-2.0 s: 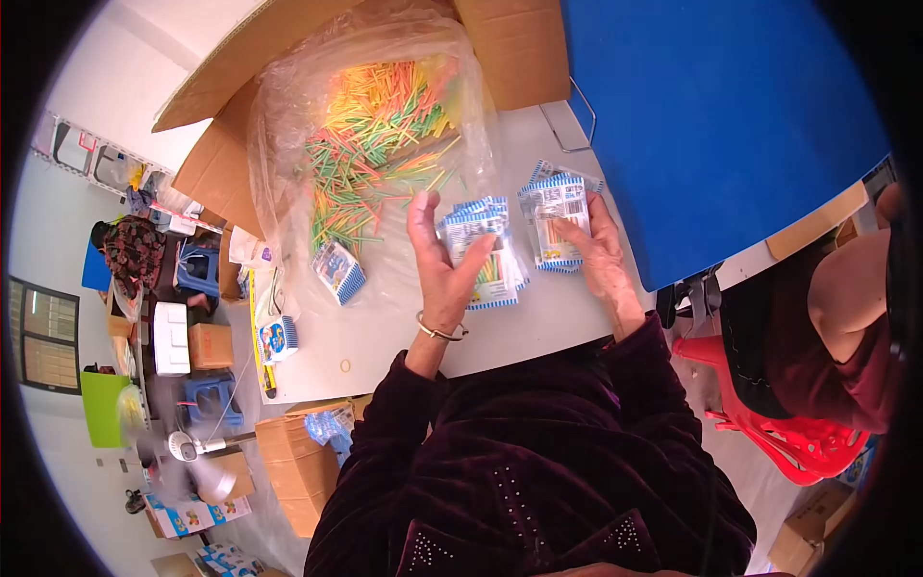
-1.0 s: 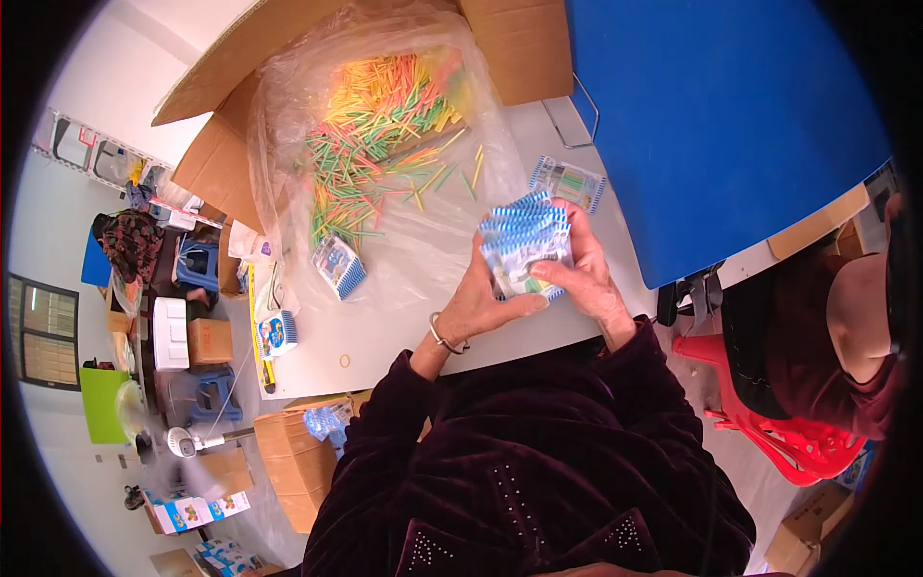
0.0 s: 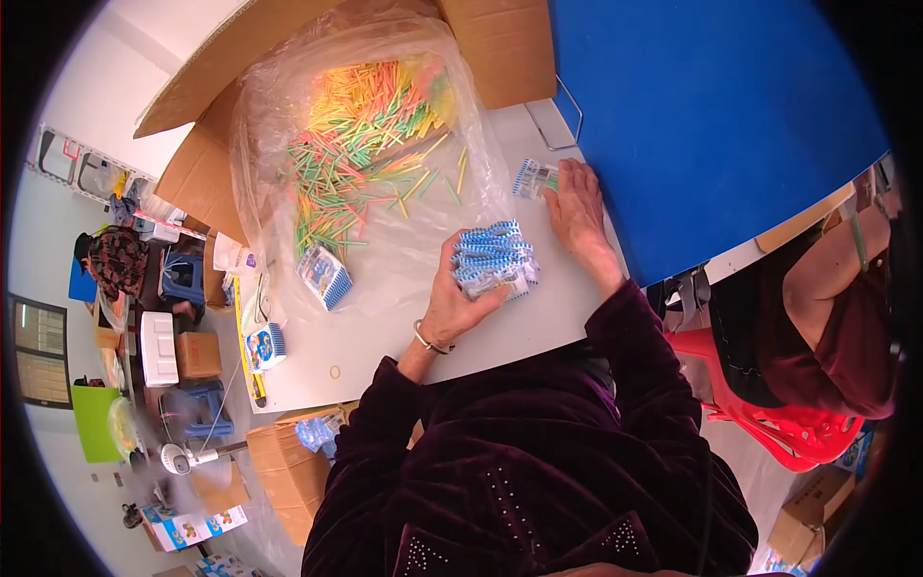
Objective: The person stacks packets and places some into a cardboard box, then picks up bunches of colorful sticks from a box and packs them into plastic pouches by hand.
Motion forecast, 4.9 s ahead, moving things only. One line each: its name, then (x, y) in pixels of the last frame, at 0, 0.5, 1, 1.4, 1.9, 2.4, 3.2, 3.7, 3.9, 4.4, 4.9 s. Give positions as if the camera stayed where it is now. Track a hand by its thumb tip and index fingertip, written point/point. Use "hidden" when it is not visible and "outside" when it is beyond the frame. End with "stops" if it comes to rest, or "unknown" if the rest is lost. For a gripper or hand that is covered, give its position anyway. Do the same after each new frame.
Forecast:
stack of filled blue-striped packets: (493, 261) (473, 267) (476, 256) (475, 252) (432, 276) (400, 273) (272, 424) (331, 470) (346, 461) (342, 425) (345, 423)
filled blue-striped packet: (542, 180) (538, 208) (542, 212) (502, 237) (424, 282) (448, 243) (428, 279) (437, 277) stops
left hand: (508, 293)/(474, 231) (479, 294)/(465, 246) (475, 274)/(476, 235) (483, 276)/(468, 231) (445, 300)/(406, 240) (390, 289)/(391, 255) (269, 440)/(256, 415) (330, 473)/(324, 467) (344, 461)/(339, 455) (351, 418)/(337, 421) (366, 420)/(338, 424)
right hand: (544, 191)/(561, 159) (551, 213)/(559, 191) (551, 223)/(551, 215) (517, 231)/(503, 228) (448, 304)/(442, 245) (469, 240)/(459, 226) (462, 265)/(454, 261) (470, 261)/(460, 247) stops

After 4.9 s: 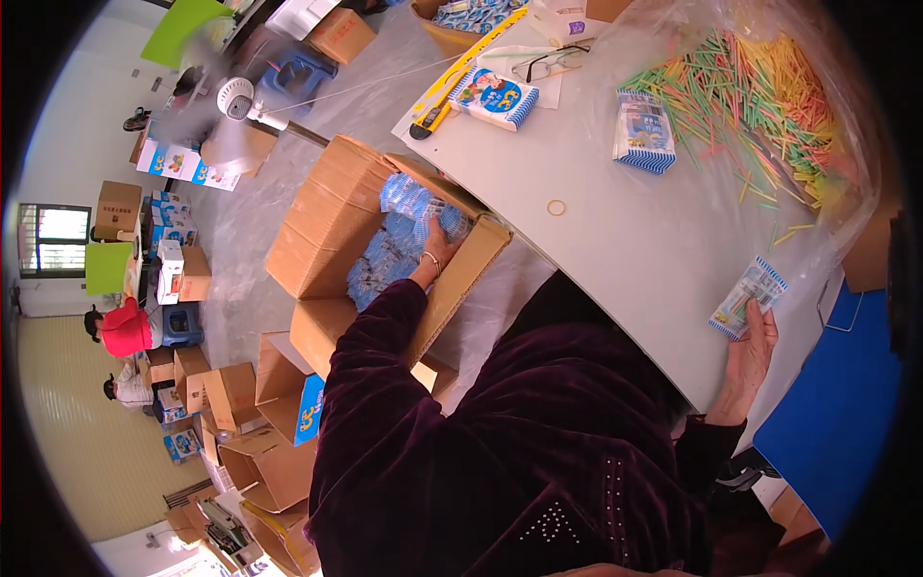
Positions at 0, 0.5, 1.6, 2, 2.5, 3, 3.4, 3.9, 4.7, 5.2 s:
filled blue-striped packet: (747, 299) (747, 299) (756, 328) (753, 317) (761, 324) (759, 325) (763, 322) (739, 321) hidden hidden
left hand: (464, 241)/(435, 215) (453, 247)/(433, 237) (751, 308)/(760, 294) (754, 312)/(759, 300) (769, 322)/(785, 300) (767, 320)/(780, 300) (763, 309)/(779, 292) (750, 324)/(762, 302) (457, 232)/(452, 219) (479, 210)/(464, 202)
right hand: (754, 304)/(754, 288) (753, 306)/(754, 289) (754, 339)/(753, 322) (749, 337)/(746, 322) (751, 340)/(745, 323) (752, 337)/(744, 323) (756, 335)/(746, 319) (726, 341)/(724, 320) (750, 313)/(740, 302) (751, 313)/(740, 303)

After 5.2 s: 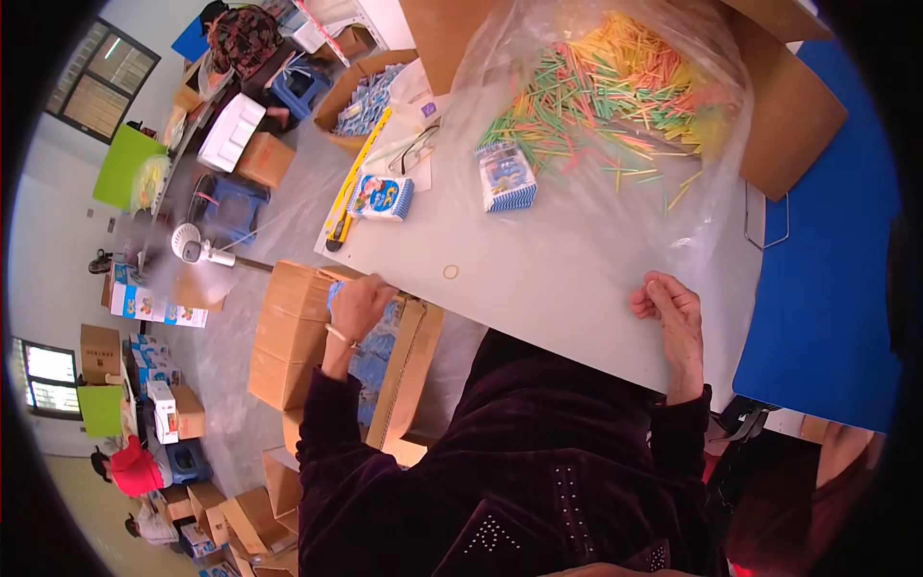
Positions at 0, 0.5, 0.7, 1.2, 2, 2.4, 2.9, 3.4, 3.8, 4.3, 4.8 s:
blue-striped plastic pouch: hidden (509, 169) (503, 168) (624, 239) (614, 244) (605, 241) (603, 243) (609, 238) (636, 226) (658, 212) (680, 201)
bunch of mostly green sticks: hidden hidden hidden hidden hidden hidden hidden (555, 96) (586, 100) (607, 115) (653, 190)
left hand: (393, 295)/(380, 292) (509, 164)/(499, 152) (499, 157)/(498, 151) (619, 235)/(623, 215) (607, 223)/(609, 215) (538, 147)/(559, 114) (550, 128)/(557, 111) (548, 108)/(546, 99) (602, 115)/(608, 121) (619, 123)/(625, 124) (668, 208)/(672, 189)
right hand: (655, 281)/(644, 279) (656, 288)/(644, 286) (656, 290)/(643, 286) (628, 256)/(623, 249) (626, 253)/(626, 265) (623, 254)/(621, 266) (620, 253)/(618, 264) (623, 251)/(618, 262) (644, 238)/(631, 244) (661, 225)/(648, 217) (678, 207)/(671, 200)

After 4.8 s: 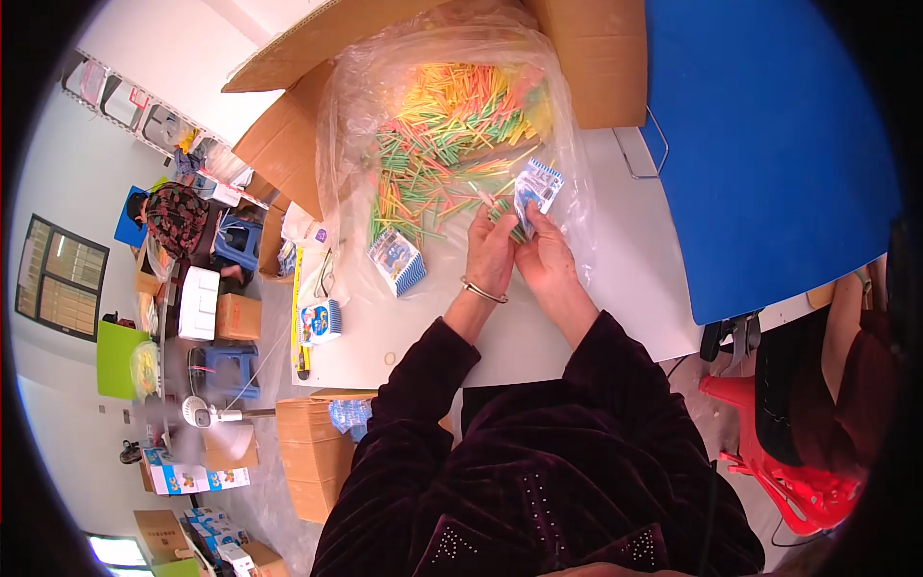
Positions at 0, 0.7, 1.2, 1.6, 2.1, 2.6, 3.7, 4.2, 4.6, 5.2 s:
blue-striped plastic pouch: (535, 196) (522, 199) (503, 236) (503, 259) (509, 257) (508, 249) (514, 261) (523, 261) (531, 261) (624, 233)
bunch of mostly green sticks: (495, 208) (447, 184) (425, 176) (447, 188) (474, 216) (505, 260) hidden hidden hidden hidden
left hand: (515, 214)/(513, 194) (466, 188)/(472, 182) (423, 165)/(443, 162) (449, 181)/(470, 178) (480, 223)/(496, 210) (492, 235)/(492, 201) (519, 253)/(516, 221) (521, 262)/(514, 216) (526, 262)/(520, 217) (397, 255)/(382, 236)
right hand: (533, 203)/(527, 200) (530, 207)/(523, 202) (514, 239)/(506, 241) (514, 259)/(506, 263) (519, 260)/(506, 260) (518, 248)/(501, 249) (515, 279)/(509, 276) (525, 275)/(519, 272) (530, 273)/(525, 268) (621, 236)/(618, 237)

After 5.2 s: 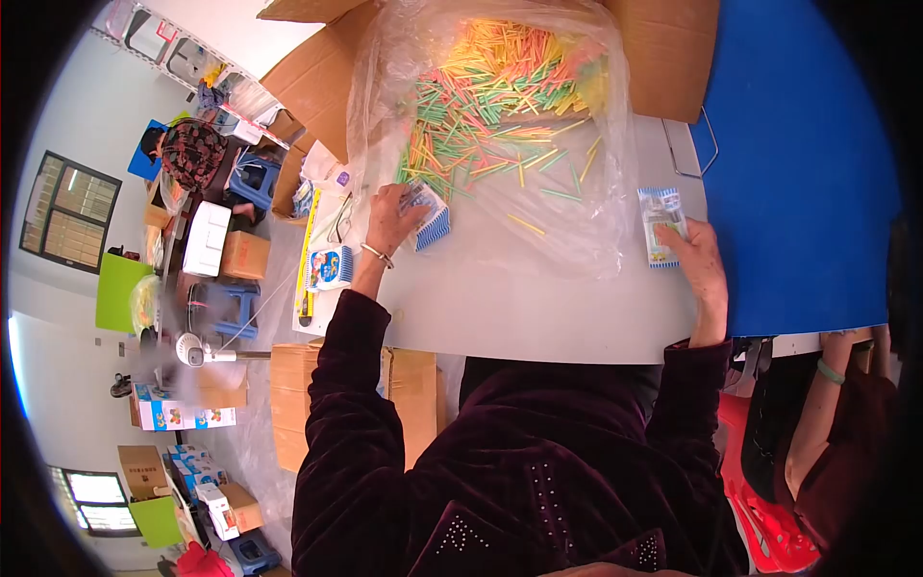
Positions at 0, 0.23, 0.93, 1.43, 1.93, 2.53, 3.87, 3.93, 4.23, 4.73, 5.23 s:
blue-striped plastic pouch: (424, 206) (423, 204) (499, 223) (521, 233) (525, 229) (524, 232) (536, 214) (538, 209) (564, 178) (559, 165) (555, 176)
bunch of mostly yellow and orange sticks: hidden hidden hidden hidden hidden hidden (415, 107) (421, 111) (496, 164) (521, 163) (481, 151)
left hand: (421, 209)/(408, 187) (419, 207)/(408, 191) (491, 215)/(490, 204) (505, 228)/(503, 211) (504, 213)/(504, 203) (441, 153)/(413, 143) (428, 113)/(432, 117) (437, 112)/(447, 117) (494, 145)/(505, 147) (541, 172)/(544, 163) (476, 131)/(492, 137)
right hand: (660, 229)/(655, 229) (665, 226)/(686, 200) (527, 217)/(542, 194) (533, 238)/(527, 233) (533, 233)/(548, 239) (536, 229)/(553, 238) (546, 215)/(541, 226) (548, 212)/(542, 221) (569, 185)/(558, 179) (569, 172)/(561, 166) (563, 180)/(556, 172)

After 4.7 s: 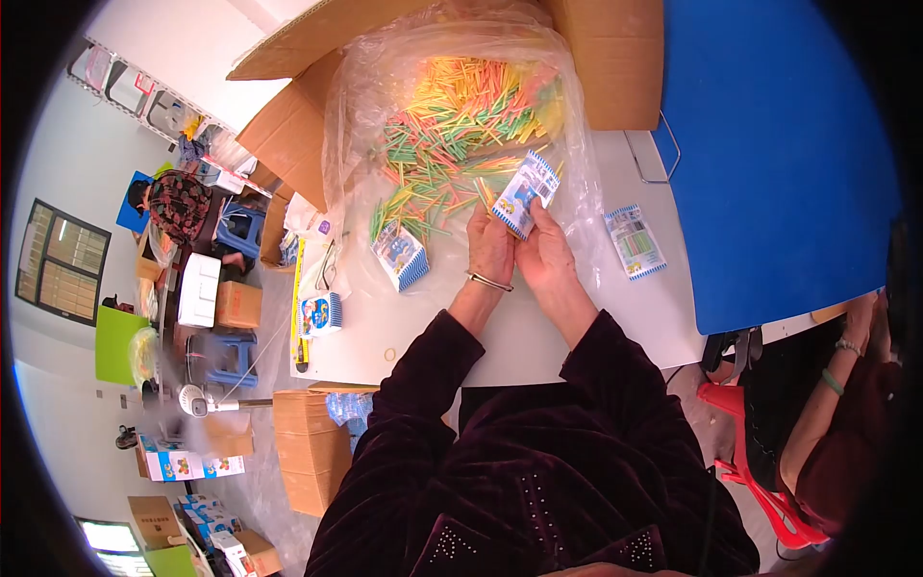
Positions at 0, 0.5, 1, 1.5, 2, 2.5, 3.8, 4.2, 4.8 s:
blue-striped plastic pouch: (525, 193) (520, 206) (511, 241) (520, 256) (517, 269) (521, 271) (517, 252) (516, 250) (552, 206)
bunch of mostly yellow and orange sticks: (487, 198) (447, 191) (454, 186) (444, 196) (465, 205) (480, 228) hidden hidden hidden
left hand: (507, 203)/(510, 194) (440, 172)/(456, 176) (470, 189)/(483, 197) (445, 182)/(464, 186) (468, 194)/(484, 201) (492, 229)/(504, 223) (510, 231)/(510, 207) (519, 237)/(522, 210) (499, 258)/(510, 250)
right hand: (535, 200)/(527, 194) (528, 210)/(521, 202) (512, 241)/(506, 238) (520, 244)/(512, 247) (514, 260)/(507, 268) (516, 258)/(509, 264) (522, 254)/(512, 257) (518, 264)/(512, 263) (551, 216)/(541, 212)

